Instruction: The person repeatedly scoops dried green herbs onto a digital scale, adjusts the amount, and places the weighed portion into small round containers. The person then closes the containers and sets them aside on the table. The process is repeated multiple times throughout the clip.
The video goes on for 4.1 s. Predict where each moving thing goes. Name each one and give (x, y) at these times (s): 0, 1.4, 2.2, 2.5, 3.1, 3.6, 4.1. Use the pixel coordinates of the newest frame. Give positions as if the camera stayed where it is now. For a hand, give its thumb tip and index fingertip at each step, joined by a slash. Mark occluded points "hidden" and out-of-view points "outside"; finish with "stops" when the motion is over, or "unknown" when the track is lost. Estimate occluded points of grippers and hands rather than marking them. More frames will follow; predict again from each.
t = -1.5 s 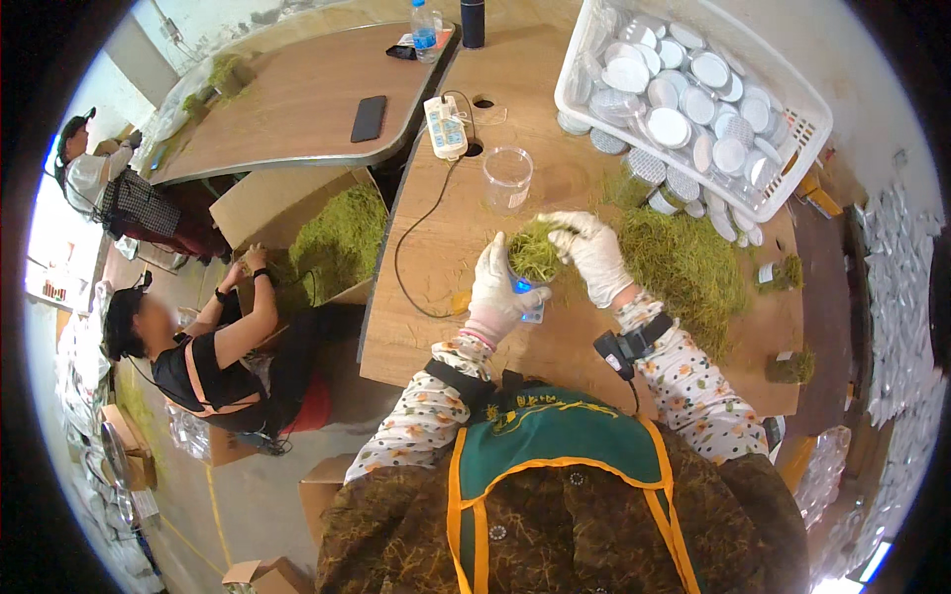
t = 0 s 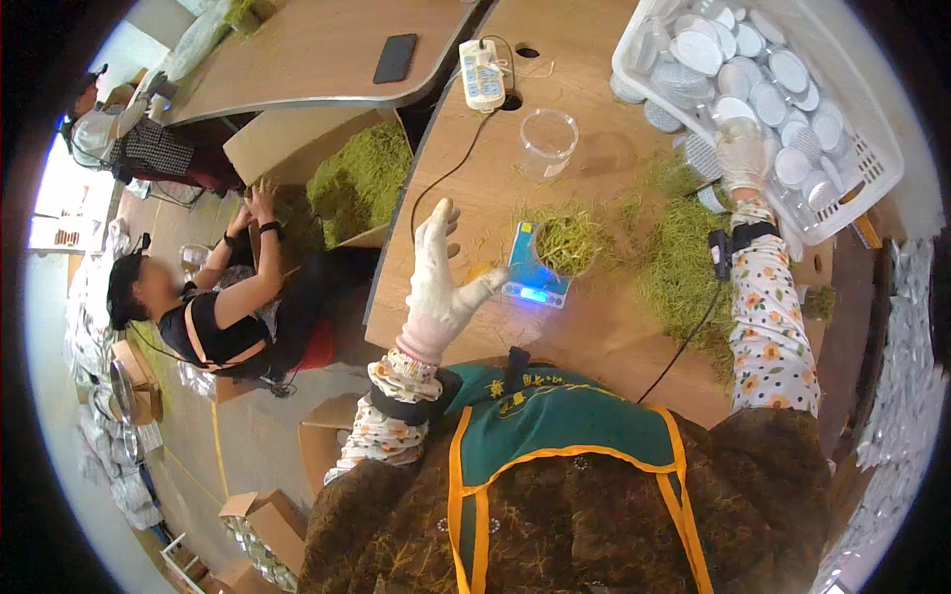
clear plastic jar of green herbs: (563, 244) (565, 235) (557, 248) (572, 234) (590, 271) hidden hidden
round silver lid: hidden (606, 217) (563, 246) (607, 225) (625, 258) hidden hidden
left hand: (509, 276)/(446, 201) (555, 280)/(517, 212) (573, 279)/(556, 206) (513, 224)/(566, 222) (585, 339)/(569, 239) (355, 448)/(322, 431) (393, 330)/(372, 280)
right hand: (717, 133)/(725, 124) (605, 195)/(586, 183) (553, 272)/(536, 216) (584, 247)/(579, 180) (657, 237)/(586, 208) (558, 290)/(548, 234) (711, 286)/(727, 249)

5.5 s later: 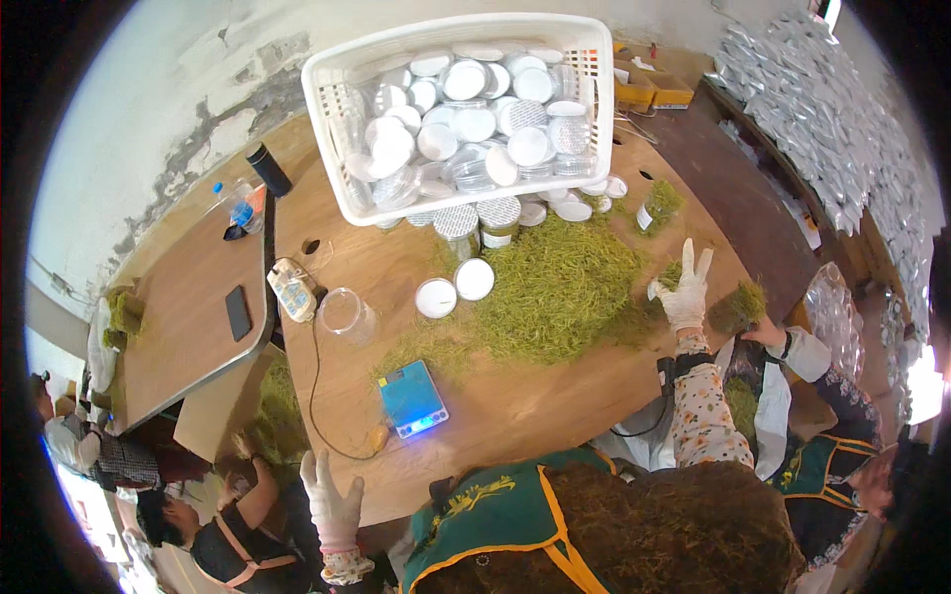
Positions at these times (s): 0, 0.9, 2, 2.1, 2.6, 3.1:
clear plastic jar of green herbs: (667, 282) (403, 383) (416, 370) (416, 370) (416, 370) (407, 371)
round silver lid: (435, 297) (435, 297) (441, 288) (453, 300) (504, 380) (503, 396)
left hand: (358, 485)/(323, 449) (387, 487)/(347, 462) (387, 497)/(346, 475) (389, 494)/(349, 470) (406, 468)/(363, 439) (435, 389)/(373, 360)
right hand: (661, 284)/(690, 240) (395, 401)/(359, 356) (461, 301)/(453, 293) (475, 315)/(461, 302) (516, 389)/(504, 373) (409, 383)/(402, 376)

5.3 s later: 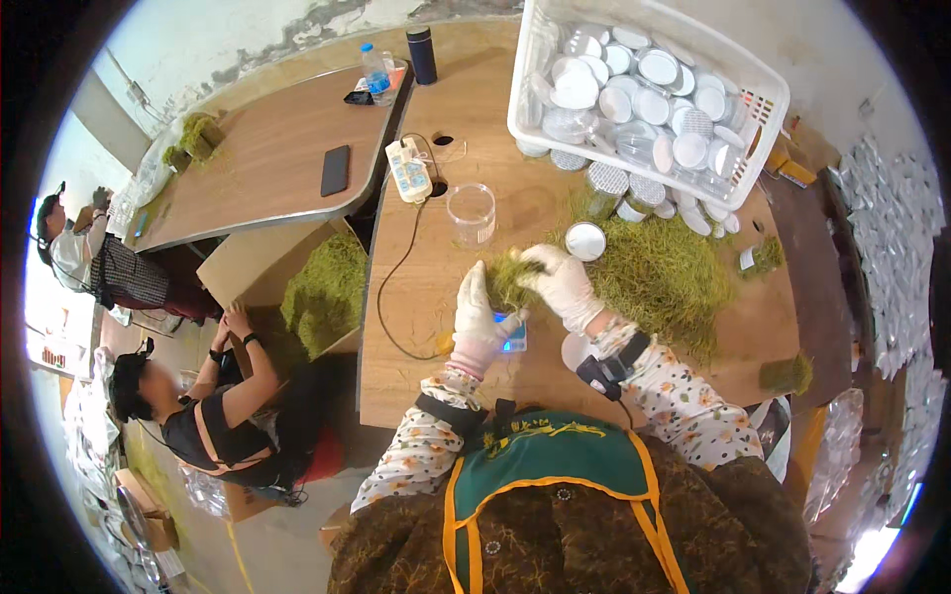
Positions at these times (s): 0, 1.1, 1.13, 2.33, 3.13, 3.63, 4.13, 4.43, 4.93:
round silver lid: (580, 350) (580, 350) (580, 350) (592, 307) (543, 248) (497, 282) (501, 292) (510, 273) (540, 304)
left hand: (525, 315)/(476, 262) (519, 319)/(486, 260) (516, 316)/(482, 258) (491, 366)/(479, 339) (507, 329)/(456, 290) (524, 298)/(491, 265) (531, 294)/(482, 258) (511, 297)/(467, 260) (473, 278)/(503, 275)
right hand: (522, 273)/(517, 257) (562, 281)/(550, 257) (568, 292)/(557, 266) (587, 311)/(592, 276) (550, 238)/(534, 230) (502, 297)/(485, 256) (510, 304)/(494, 265) (512, 286)/(500, 240) (565, 339)/(527, 249)

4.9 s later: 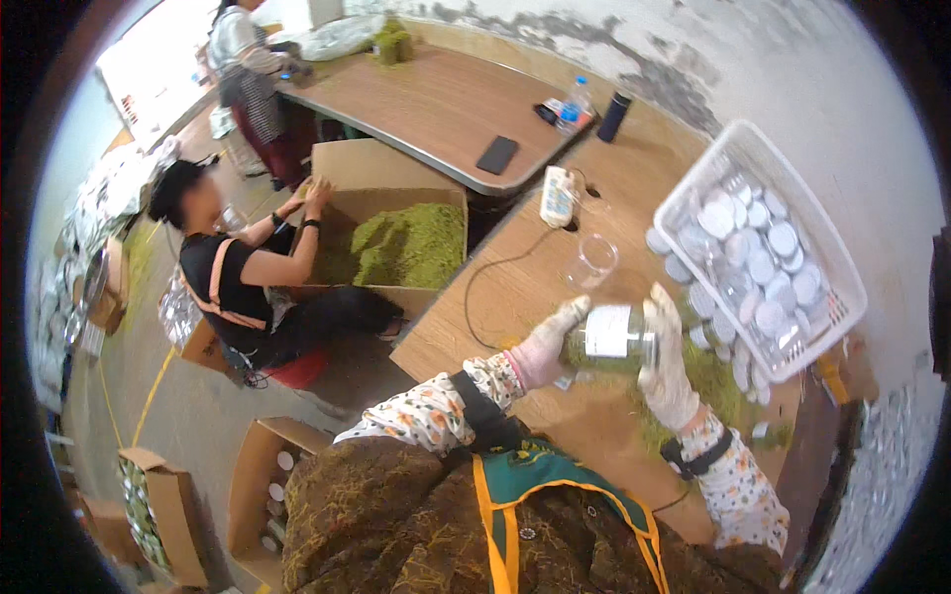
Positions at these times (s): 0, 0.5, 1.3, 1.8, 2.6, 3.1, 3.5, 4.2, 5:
clear plastic jar of green herbs: (609, 337) (590, 353) hidden hidden hidden hidden hidden hidden hidden
clear plastic jar of green herbs: hidden hidden hidden hidden hidden hidden hidden (756, 525) (738, 520)
round silver lid: (649, 337) (605, 351) hidden hidden hidden hidden hidden hidden hidden
small blue digital scale: (560, 359) (560, 359) (560, 359) (560, 359) (588, 328) (491, 286) (515, 340) (561, 383) (576, 363)
left hand: (583, 302)/(601, 316) (565, 390)/(593, 357) (332, 472)/(311, 446) (522, 346)/(520, 335) (582, 307)/(578, 312) (463, 267)/(474, 268) (499, 324)/(495, 326) (539, 354)/(539, 360) (511, 348)/(507, 329)
right hand: (639, 379)/(645, 303) (619, 311)/(577, 313) (504, 413)/(482, 392) (597, 416)/(604, 382) (548, 406)/(557, 379) (475, 325)/(491, 290) (598, 358)/(630, 342) (673, 413)/(684, 397) (733, 512)/(751, 519)

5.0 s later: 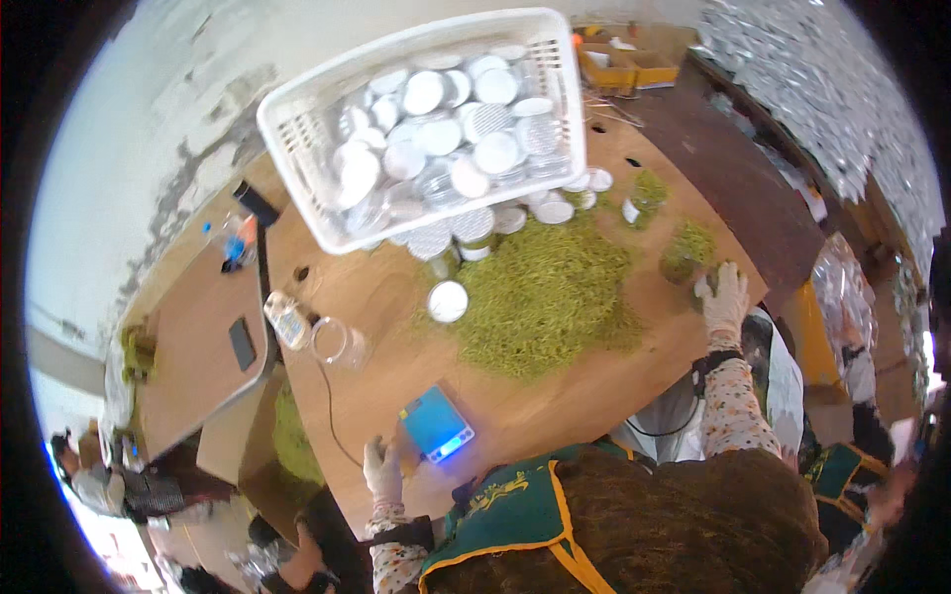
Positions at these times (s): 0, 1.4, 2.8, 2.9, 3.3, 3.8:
clear plastic jar of green herbs: (715, 285) (385, 391) (395, 383) (395, 383) (395, 387) (397, 394)
handful of dried green herbs: hidden hidden (457, 319) (415, 340) (380, 384) hidden
left hand: (395, 443)/(380, 434) (413, 461)/(366, 441) (418, 430)/(353, 411) (423, 416)/(354, 396) (425, 398)/(357, 377) (423, 404)/(355, 374)
right hand: (704, 282)/(726, 263) (401, 418)/(372, 395) (457, 311)/(452, 300) (423, 336)/(413, 323) (397, 389)/(391, 384) (396, 396)/(399, 388)

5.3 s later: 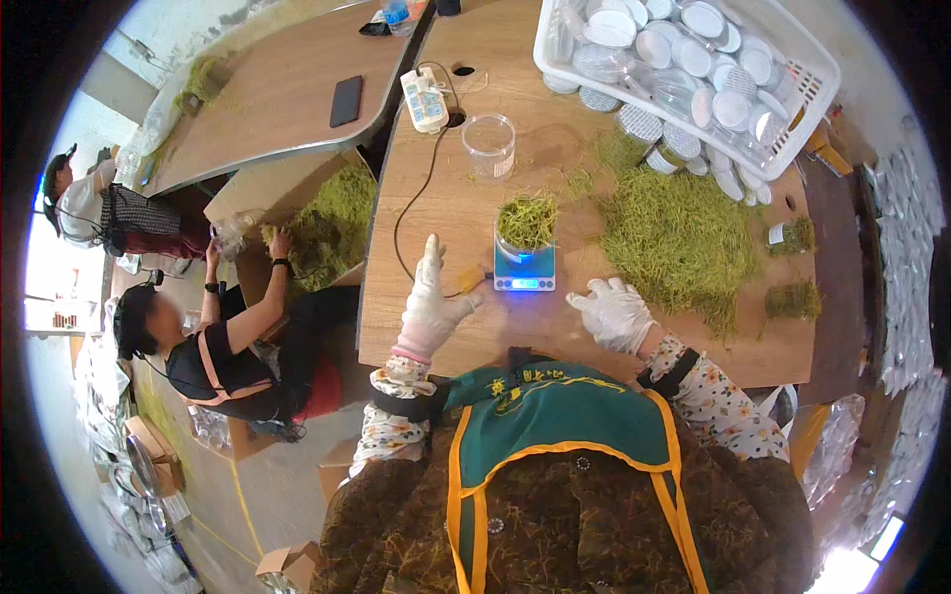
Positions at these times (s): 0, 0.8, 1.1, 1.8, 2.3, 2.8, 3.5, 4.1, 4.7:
clear plastic jar of green herbs: (526, 227) (524, 223) (522, 243) (549, 219) (577, 258) (524, 193) (442, 263) (389, 375) hidden
round silver lid: (594, 309) (539, 188) (525, 225) (576, 193) (635, 230) hidden hidden (407, 337) hidden
left hand: (479, 299)/(427, 236) (549, 250)/(489, 200) (545, 241)/(524, 212) (504, 201)/(548, 205) (533, 210)/(557, 214) (520, 225)/(462, 180) (448, 300)/(383, 261) (436, 387)/(388, 410) (328, 414)/(297, 415)
right hand: (587, 319)/(577, 296) (542, 201)/(537, 178) (530, 246)/(518, 201) (570, 223)/(550, 153) (641, 277)/(602, 169) (590, 142)/(542, 125) (465, 196)/(436, 187) (399, 317)/(364, 294) (573, 249)/(569, 210)

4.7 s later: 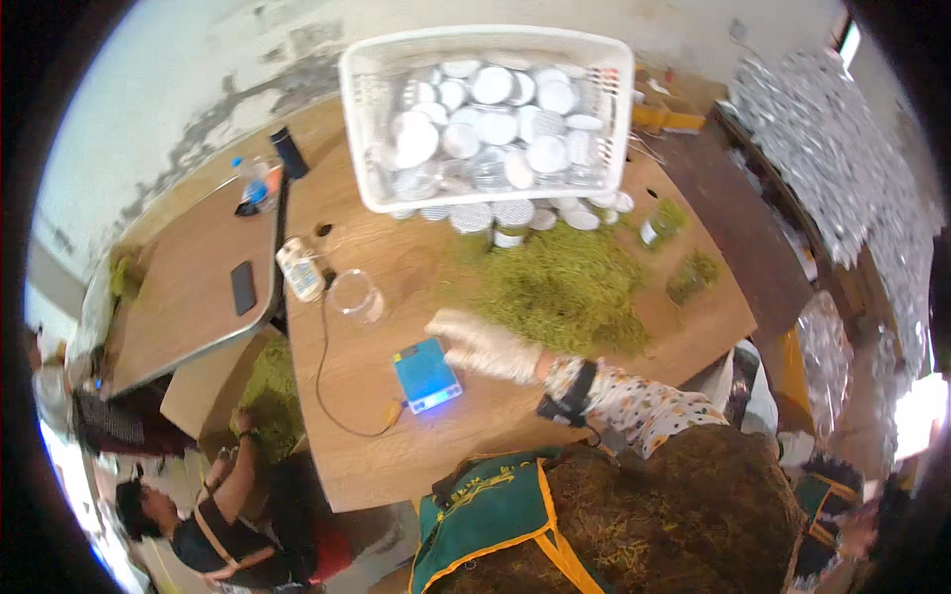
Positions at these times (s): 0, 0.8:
left hand: (333, 566)/(307, 574) (294, 492)/(265, 491)
right hand: (451, 358)/(435, 326) (677, 284)/(694, 261)

